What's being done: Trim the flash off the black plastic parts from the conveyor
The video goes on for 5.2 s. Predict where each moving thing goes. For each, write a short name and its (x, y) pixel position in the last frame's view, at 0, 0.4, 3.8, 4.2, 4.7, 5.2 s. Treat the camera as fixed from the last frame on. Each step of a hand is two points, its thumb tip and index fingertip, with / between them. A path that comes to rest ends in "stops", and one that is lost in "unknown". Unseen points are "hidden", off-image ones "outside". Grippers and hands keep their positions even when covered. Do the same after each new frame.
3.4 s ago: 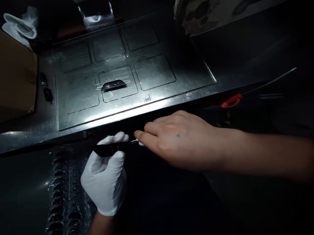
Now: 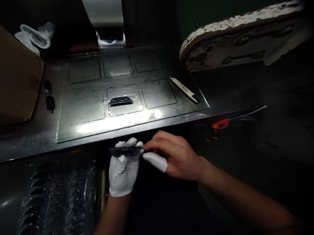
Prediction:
black plastic part: (126, 151) (128, 149) (119, 102) stops
black pen: (49, 96) (49, 96) (137, 95) (203, 91) (228, 108) (214, 113)
left hand: (123, 154)/(122, 143) (133, 150)/(130, 138) unknown
right hand: (150, 156)/(144, 148) (142, 156)/(138, 153) (124, 99)/(122, 92) (196, 97)/(200, 77) (214, 95)/(207, 91) (177, 110)/(179, 109)

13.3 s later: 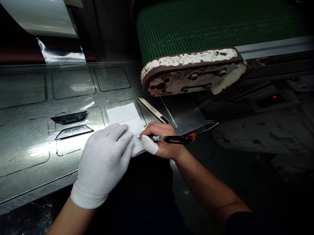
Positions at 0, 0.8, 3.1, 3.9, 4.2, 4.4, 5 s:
left hand: (130, 141)/(132, 138) (131, 141)/(132, 141) (133, 143)/(130, 144) (135, 143)/(131, 143) (134, 142)/(132, 138) stops

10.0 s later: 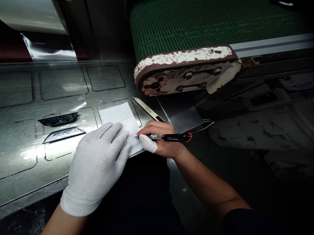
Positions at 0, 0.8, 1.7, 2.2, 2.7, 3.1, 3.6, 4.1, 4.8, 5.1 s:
black pen: (164, 137) (167, 137) (166, 141) (168, 136) (170, 137) (166, 143) (154, 145) (154, 144) (173, 144) (165, 144)
white paper label slip: (121, 127) (121, 127) (122, 127) (122, 127) (122, 126) (122, 127) (121, 123) (122, 122) (113, 131) (117, 140)
left hand: (128, 143)/(126, 140) (127, 144)/(125, 141) (127, 144)/(126, 139) (126, 143)/(126, 140) (127, 143)/(127, 140) (128, 143)/(127, 139) (127, 143)/(128, 137) (127, 146)/(130, 135) (91, 137)/(90, 133) (80, 131)/(84, 133)
right hand: (141, 137)/(138, 138) (143, 137)/(140, 139) (142, 144)/(139, 145) (144, 137)/(142, 139) (145, 136)/(141, 134) (147, 136)/(141, 123) (141, 140)/(132, 128) (140, 140)/(133, 127) (148, 143)/(148, 115) (142, 145)/(143, 121)

